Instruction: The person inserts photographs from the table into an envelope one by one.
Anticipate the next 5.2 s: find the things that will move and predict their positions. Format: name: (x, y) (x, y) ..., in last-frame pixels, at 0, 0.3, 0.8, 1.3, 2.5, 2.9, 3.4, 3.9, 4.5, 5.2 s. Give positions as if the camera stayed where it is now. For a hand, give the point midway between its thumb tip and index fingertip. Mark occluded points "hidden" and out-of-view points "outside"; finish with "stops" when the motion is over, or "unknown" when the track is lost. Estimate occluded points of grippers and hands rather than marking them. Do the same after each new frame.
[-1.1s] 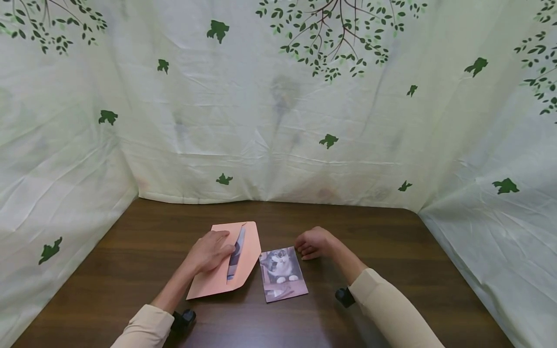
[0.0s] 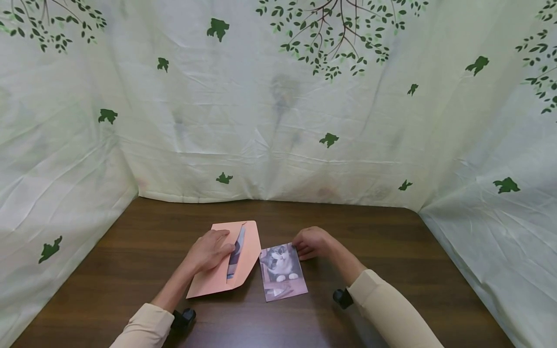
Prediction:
cat photograph: (283, 272) (282, 269) (284, 256) (279, 238) (253, 249) (248, 250) (244, 251) (242, 253) (238, 253) (236, 254)
right hand: (284, 244) (284, 242) (290, 230) (290, 219) (266, 228) (259, 229) (250, 231) (245, 236) (240, 237) (236, 234)

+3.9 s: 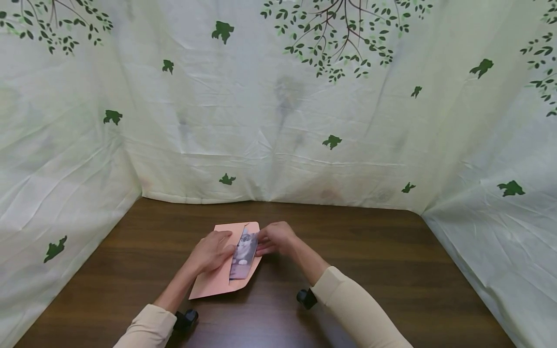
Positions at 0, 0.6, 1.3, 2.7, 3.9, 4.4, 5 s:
right hand: (247, 237) (243, 238) (239, 236) (233, 240) (233, 241) (233, 242) (255, 240)

